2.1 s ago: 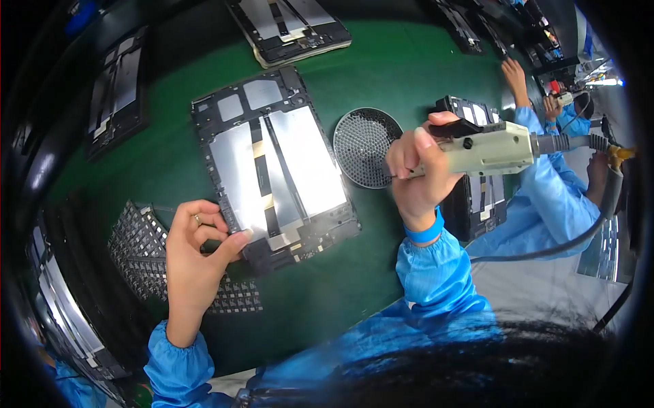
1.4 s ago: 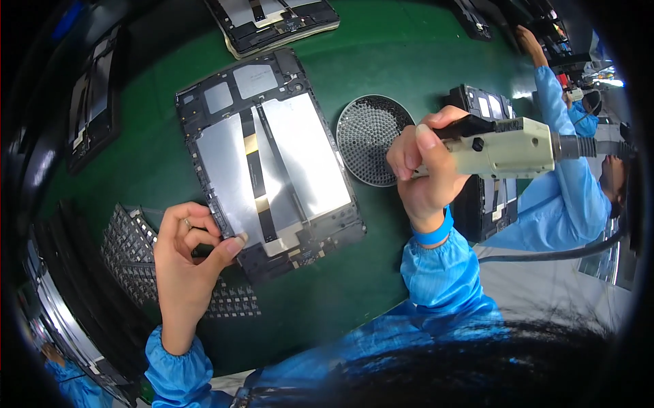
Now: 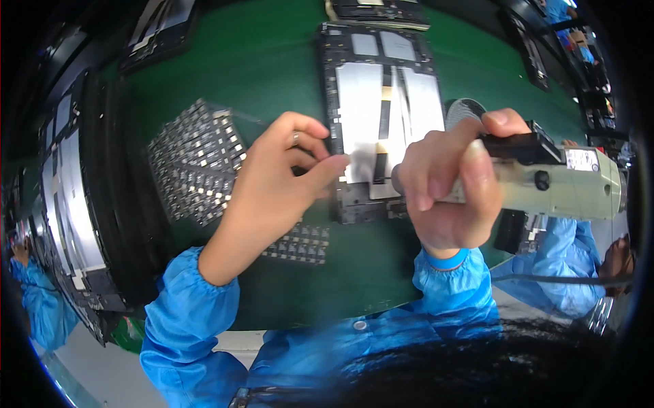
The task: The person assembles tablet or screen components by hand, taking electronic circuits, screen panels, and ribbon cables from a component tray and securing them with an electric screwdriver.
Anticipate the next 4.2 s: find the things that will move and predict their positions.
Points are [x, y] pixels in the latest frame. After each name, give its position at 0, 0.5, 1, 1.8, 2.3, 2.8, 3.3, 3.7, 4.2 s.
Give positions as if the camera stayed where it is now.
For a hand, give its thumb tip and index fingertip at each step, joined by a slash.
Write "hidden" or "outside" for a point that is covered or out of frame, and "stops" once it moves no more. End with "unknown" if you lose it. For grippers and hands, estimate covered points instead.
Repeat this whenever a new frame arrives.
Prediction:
electric screwdriver: [542, 182] [483, 166] [483, 167] [451, 153] [568, 184] [561, 198] [562, 166] [557, 162] [554, 162]
tablet assembly with silver panels: [383, 122] [383, 122] [383, 122] [383, 122] [382, 106] [390, 18] [341, 14] stops
tablet assembly with silver panels: [378, 10] [378, 10] [378, 10] [378, 10] [378, 10] [378, 10] outside [294, 90] [326, 116]
left hand: [343, 164]/[327, 138] [341, 164]/[324, 139] [338, 164]/[323, 139] [339, 175]/[320, 139] [379, 186]/[336, 128] [391, 22]/outside outside/[242, 1] [276, 168]/[252, 136] [321, 211]/[283, 168]
right hand: [485, 149]/[496, 98] [407, 142]/[417, 94] [392, 144]/[406, 106] [346, 153]/[371, 131] [547, 164]/[548, 141] [539, 174]/[541, 153] [533, 141]/[536, 126] [524, 137]/[527, 123] [519, 135]/[525, 124]

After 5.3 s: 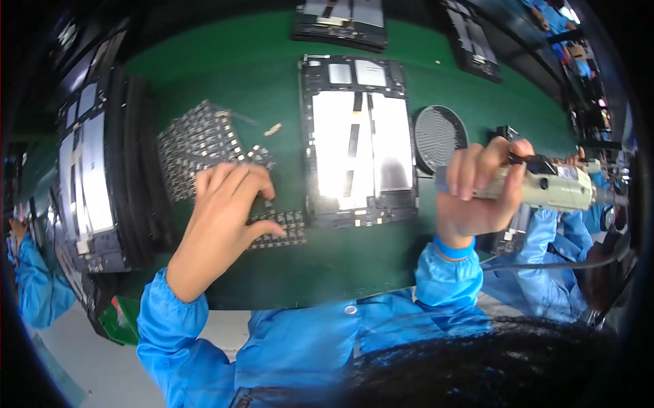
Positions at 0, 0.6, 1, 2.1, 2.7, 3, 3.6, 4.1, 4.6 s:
electric screwdriver: [547, 186] [518, 185] [481, 162] [402, 143] [423, 145] [539, 194] [528, 170] [525, 167] [531, 169]
left hand: [273, 228]/[265, 197] [290, 193]/[291, 184] [315, 187]/[317, 171] [316, 195]/[305, 168] [327, 188]/[308, 162] [309, 193]/[295, 163] [309, 194]/[296, 159] [307, 195]/[295, 160] [315, 184]/[301, 161]
right hand: [525, 173]/[520, 141] [490, 161]/[476, 128] [436, 142]/[419, 102] [340, 141]/[358, 103] [326, 139]/[347, 113] [476, 160]/[500, 137] [482, 144]/[494, 130] [481, 145]/[490, 132] [498, 144]/[507, 118]

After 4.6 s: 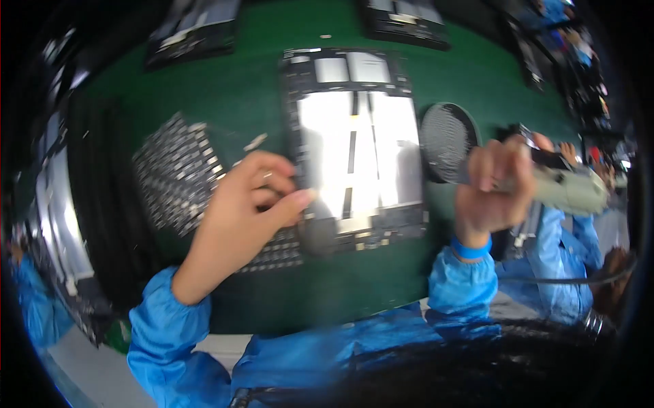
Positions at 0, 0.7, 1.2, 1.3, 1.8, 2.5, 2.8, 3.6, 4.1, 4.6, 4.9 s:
electric screwdriver: [552, 186] [398, 233] [389, 241] [397, 242] [448, 230] [558, 202] [541, 189] [545, 179] [547, 173] [544, 182] [564, 197]
tablet assembly with silver panels: [355, 151] [355, 151] [355, 151] [355, 151] [355, 151] [368, 127] [434, 6] [384, 20] stops
tablet assembly with silver panels: [404, 20] [404, 20] [404, 20] [404, 20] [404, 20] [404, 20] [404, 20] outside [334, 132] [352, 131] [352, 131]
left hand: [306, 204]/[289, 177] [302, 199]/[291, 178] [302, 200]/[291, 179] [303, 201]/[292, 180] [302, 203]/[291, 178] [342, 229]/[307, 163] [434, 24]/[414, 11] [253, 5]/[261, 9] [291, 240]/[254, 193] [286, 248]/[277, 200] [282, 266]/[270, 232]
right hand: [518, 155]/[528, 124] [340, 215]/[354, 165] [333, 223]/[344, 173] [333, 222]/[346, 171] [293, 218]/[314, 205] [533, 172]/[540, 159] [513, 167]/[525, 156] [508, 153]/[517, 138] [508, 153]/[518, 137] [503, 158]/[515, 150] [541, 176]/[546, 155]

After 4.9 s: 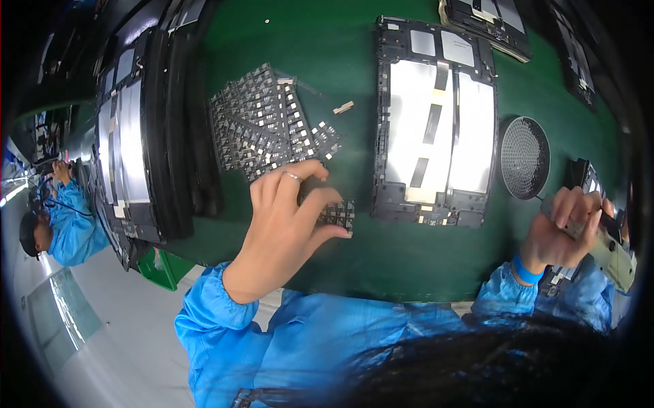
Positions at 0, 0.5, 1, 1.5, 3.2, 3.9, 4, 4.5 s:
electric screwdriver: [608, 250] [591, 256] [572, 203] [523, 177] [527, 181] [554, 219] [554, 220] [549, 233]
left hand: [336, 230]/[333, 195] [345, 198]/[345, 193] [377, 175]/[376, 148] [386, 173]/[370, 142] [382, 178]/[381, 147] [388, 182]/[396, 167] [390, 184]/[396, 167] [391, 185]/[397, 174]
right hand: [594, 220]/[604, 200] [565, 217]/[581, 181] [496, 144]/[504, 101] [434, 124]/[443, 86] [450, 134]/[464, 101] [506, 182]/[517, 130] [511, 190]/[524, 136] [497, 202]/[516, 154]

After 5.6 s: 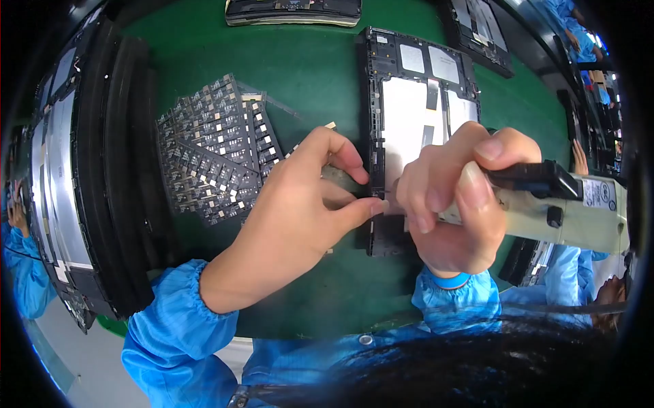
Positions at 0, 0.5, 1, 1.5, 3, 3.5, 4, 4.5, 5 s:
electric screwdriver: [552, 212] [548, 202] [600, 238] [575, 200] [593, 229] [545, 230] [543, 230] [520, 200] [590, 244]
tablet assembly with silver panels: [421, 128] [421, 128] [421, 128] [421, 128] [421, 128] [421, 128] [421, 128] [421, 128] [434, 131]
left hand: [375, 202]/[352, 168] [378, 206]/[357, 168] [366, 206]/[349, 158] [356, 208]/[341, 150] [377, 196]/[358, 151] [373, 199]/[359, 153] [374, 200]/[360, 155] [371, 196]/[352, 146] [428, 244]/[378, 150]
right hand: [474, 168]/[488, 123] [430, 157]/[461, 136] [555, 192]/[573, 167] [539, 165]/[549, 153] [547, 203]/[568, 167] [465, 204]/[493, 165] [444, 192]/[472, 164] [386, 185]/[422, 170] [571, 216]/[582, 198]

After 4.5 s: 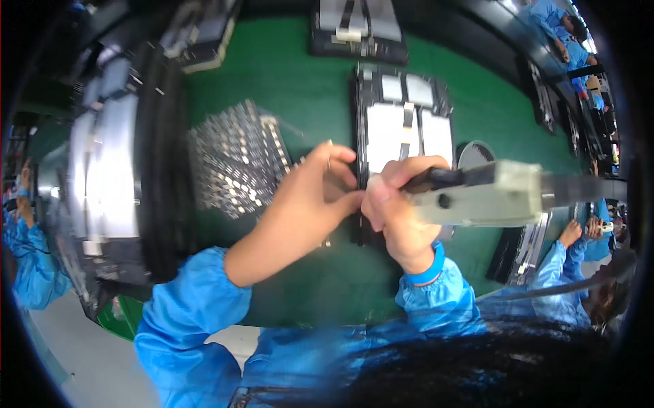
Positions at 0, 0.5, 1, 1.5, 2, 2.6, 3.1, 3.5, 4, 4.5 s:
electric screwdriver: [480, 196] [569, 240] [564, 240] [567, 218] [556, 214] [552, 215] [571, 230] [570, 237] [560, 225] [558, 212]
tablet assembly with silver panels: [405, 148] [415, 147] [431, 42] [387, 42] stops
tablet assembly with silver panels: [358, 28] [358, 28] [358, 28] [357, 11] [404, 144] [411, 154] stops
strip of small circuit boards: hidden [290, 232] [290, 232] [290, 232] [290, 232] [290, 232] [300, 225] [314, 230] [340, 221] hidden
left hand: [363, 199]/[350, 160] [402, 228]/[367, 162] [423, 65]/[406, 30] [305, 10]/[301, 15] [349, 227]/[313, 187] [340, 239]/[334, 192] [308, 236]/[310, 203] [324, 237]/[326, 215] [347, 200]/[338, 192] [333, 207]/[342, 200]
right hand: [373, 189]/[399, 175] [546, 215]/[557, 198] [541, 215]/[552, 195] [541, 197]/[550, 182] [523, 194]/[534, 183] [519, 191]/[527, 183] [543, 205]/[553, 188] [544, 218]/[555, 195] [519, 202]/[528, 173] [509, 183]/[516, 154]

